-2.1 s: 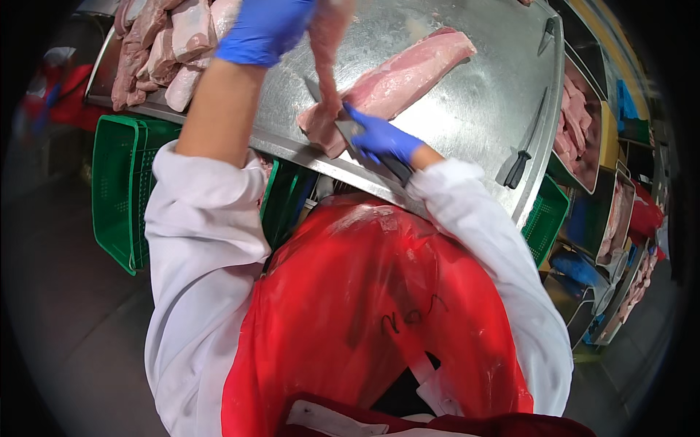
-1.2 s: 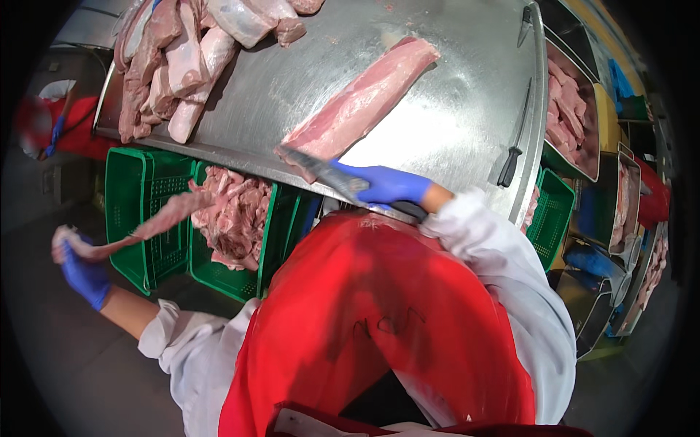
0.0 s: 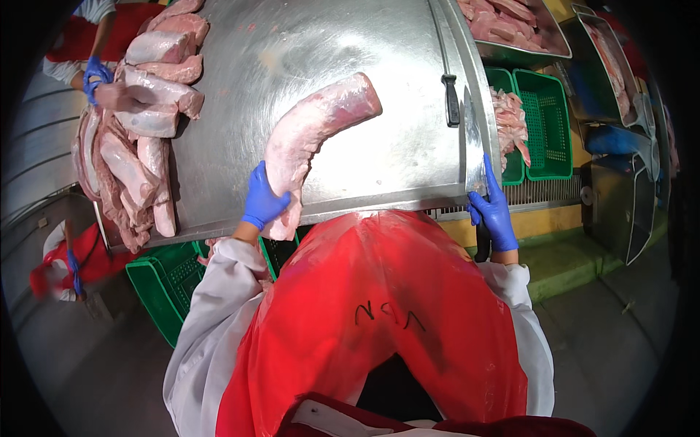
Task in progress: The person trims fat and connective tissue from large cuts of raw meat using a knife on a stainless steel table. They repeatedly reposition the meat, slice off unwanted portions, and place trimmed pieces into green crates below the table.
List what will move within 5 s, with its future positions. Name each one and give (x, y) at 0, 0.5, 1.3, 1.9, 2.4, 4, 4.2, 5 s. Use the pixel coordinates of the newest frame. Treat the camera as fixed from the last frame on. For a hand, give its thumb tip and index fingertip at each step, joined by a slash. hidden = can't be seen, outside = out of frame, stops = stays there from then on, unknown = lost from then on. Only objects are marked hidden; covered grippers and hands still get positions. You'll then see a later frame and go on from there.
large black-handled knife: (477, 180) (465, 160) (378, 103) (335, 150) (320, 157) (246, 190) (234, 216) (366, 229)
long pork loin: (304, 129) (284, 128) (283, 127) (287, 125) (261, 136) (272, 125) stops
wide strip of fat and meat: hidden hidden hidden hidden (265, 72) (200, 180) (182, 202) (291, 157)
left hand: (288, 191)/(262, 159) (351, 94)/(347, 75) (319, 95)/(312, 94) (320, 81)/(305, 80) (276, 73)/(271, 81) (196, 152)/(174, 157) (169, 195)/(139, 186) (203, 204)/(200, 193)
right hand: (470, 195)/(485, 159) (461, 178)/(472, 136) (370, 112)/(382, 75) (329, 148)/(328, 109) (291, 138)/(290, 109) (238, 192)/(237, 163) (231, 226)/(230, 192) (387, 233)/(350, 209)

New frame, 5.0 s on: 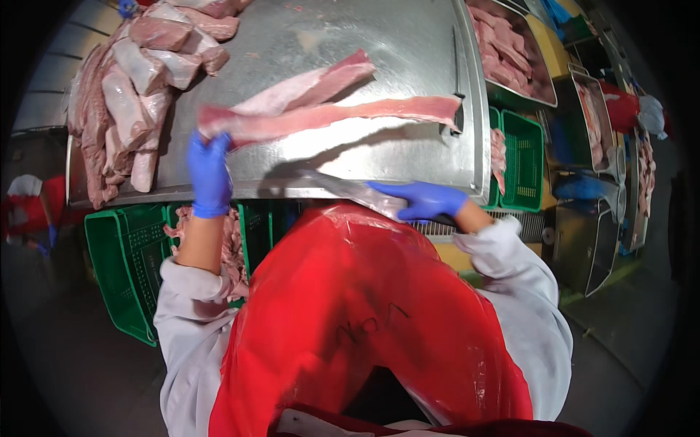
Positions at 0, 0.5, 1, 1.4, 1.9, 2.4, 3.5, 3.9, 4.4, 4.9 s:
large black-handled knife: (377, 201) (395, 172) (414, 147) (398, 137) (353, 130) (375, 167) (384, 77) (378, 96) (354, 91) (339, 131)
long pork loin: (297, 92) (297, 92) (297, 92) (297, 92) (297, 92) (297, 92) (285, 102) (281, 103) (298, 107) (294, 104)
wide strip of fat and meat: (328, 115) (345, 137) (192, 200) (182, 269) hidden hidden hidden hidden hidden hidden
left hand: (223, 134)/(223, 123) (302, 160)/(292, 150) (171, 228)/(167, 208) (213, 288)/(204, 283) (225, 242)/(201, 235) (235, 288)/(231, 285) (351, 72)/(345, 70) (354, 73)/(347, 71) (353, 64)/(346, 62) (350, 53)/(344, 54)
right hand: (395, 210)/(368, 178) (407, 189)/(397, 153) (417, 164)/(413, 125) (399, 155)/(398, 116) (360, 151)/(353, 110) (375, 191)/(388, 147) (379, 85)/(389, 56) (380, 103)/(374, 74) (352, 97)/(354, 74) (335, 135)/(341, 101)

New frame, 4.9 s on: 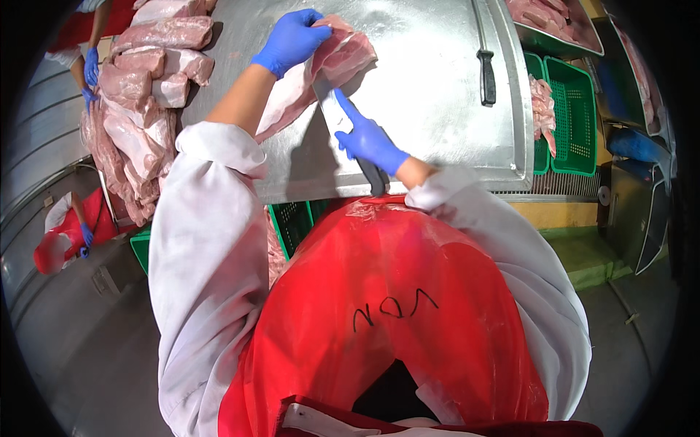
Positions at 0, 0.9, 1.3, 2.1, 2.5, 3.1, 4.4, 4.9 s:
large black-handled knife: (341, 122) (297, 141) (283, 155) (251, 134) (234, 176) (214, 154) (359, 146) (484, 119)
long fat strip: (328, 29) (244, 89) (223, 110) (159, 183) (129, 231) (97, 253) (383, 121) (359, 123)
small meat scrap: hidden hidden hidden hidden hidden hidden (341, 146) (209, 225)
left hand: (328, 27)/(324, 29) (266, 17)/(273, 25) (229, 17)/(240, 24) unknown
right hand: (337, 128)/(336, 85) (298, 140)/(294, 99) (285, 160)/(283, 121) (246, 146)/(251, 112) (235, 179)/(230, 146) (208, 171)/(214, 136) (375, 155)/(351, 134) (473, 136)/(484, 101)

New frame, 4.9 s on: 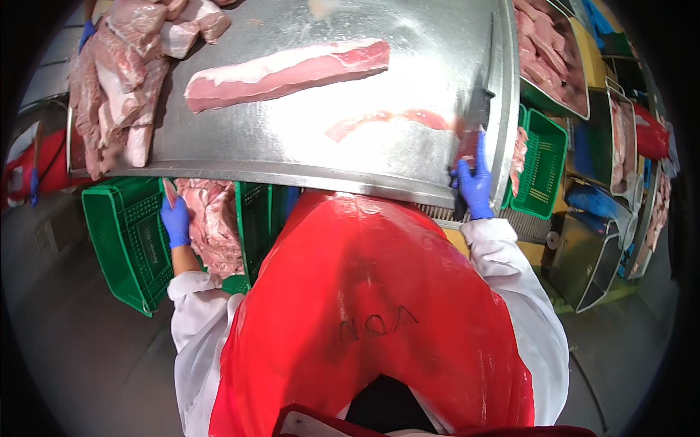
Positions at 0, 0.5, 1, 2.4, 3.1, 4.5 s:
large black-handled knife: (470, 147) (428, 57) (526, 158) (442, 98) (403, 125) (345, 119)
long pork loin: (287, 72) (287, 72) (287, 72) (315, 91) (313, 94) (304, 85)
long fat strip: (392, 116) (392, 116) (437, 107) hidden hidden hidden
left hand: (180, 199)/(178, 190) (224, 152)/(209, 139) (407, 102)/(404, 91) (386, 56)/(368, 48) (372, 52)/(369, 51) (342, 49)/(348, 40)
right hand: (456, 160)/(474, 132) (420, 66)/(444, 46) (516, 163)/(542, 152) (431, 107)/(448, 94) (403, 130)/(408, 97) (342, 115)/(352, 84)

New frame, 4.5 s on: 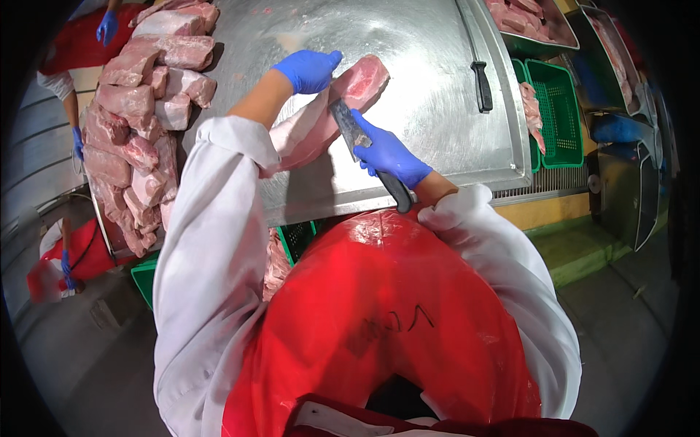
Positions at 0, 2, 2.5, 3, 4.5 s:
large black-handled knife: (358, 140) (278, 171) (249, 170) (245, 232) (395, 40)
long pork loin: (315, 120) (315, 120) (315, 120) (315, 120) (386, 124)
thin membrane strip: (331, 74) hidden hidden (150, 219) hidden
right hand: (353, 137)/(352, 103) (276, 171)/(278, 134) (251, 179)/(243, 149) (248, 235)/(226, 210) (396, 51)/(388, 17)

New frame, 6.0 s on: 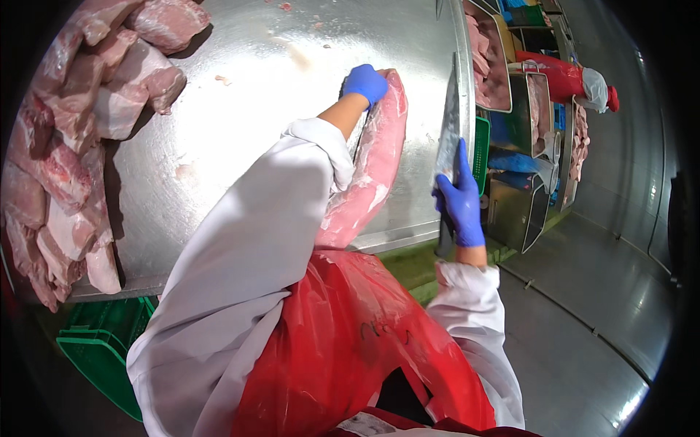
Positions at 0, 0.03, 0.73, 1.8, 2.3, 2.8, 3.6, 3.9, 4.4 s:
large black-handled knife: (447, 158) (444, 152) (394, 100) (376, 186) (370, 218) (333, 263) (395, 200) (369, 162) (378, 153)
long pork loin: (377, 164) (375, 164) (373, 172) (386, 201) (386, 201) (386, 201) (386, 201) (386, 201) (367, 179)
narrow pink meat strip: hidden hidden (390, 74) (426, 123) (480, 240) (198, 425) hidden hidden hidden
left hand: (388, 74)/(374, 79) (384, 73)/(371, 79) (390, 75)/(383, 77) (478, 67)/(473, 72) (595, 197)/(595, 194) unknown
right hand: (442, 184)/(463, 146) (437, 174)/(458, 137) (393, 114)/(397, 84) (381, 196)/(378, 161) (376, 226)/(364, 190) (346, 266)/(313, 251) (405, 208)/(394, 183) (378, 180)/(377, 147) (377, 167)/(379, 133)

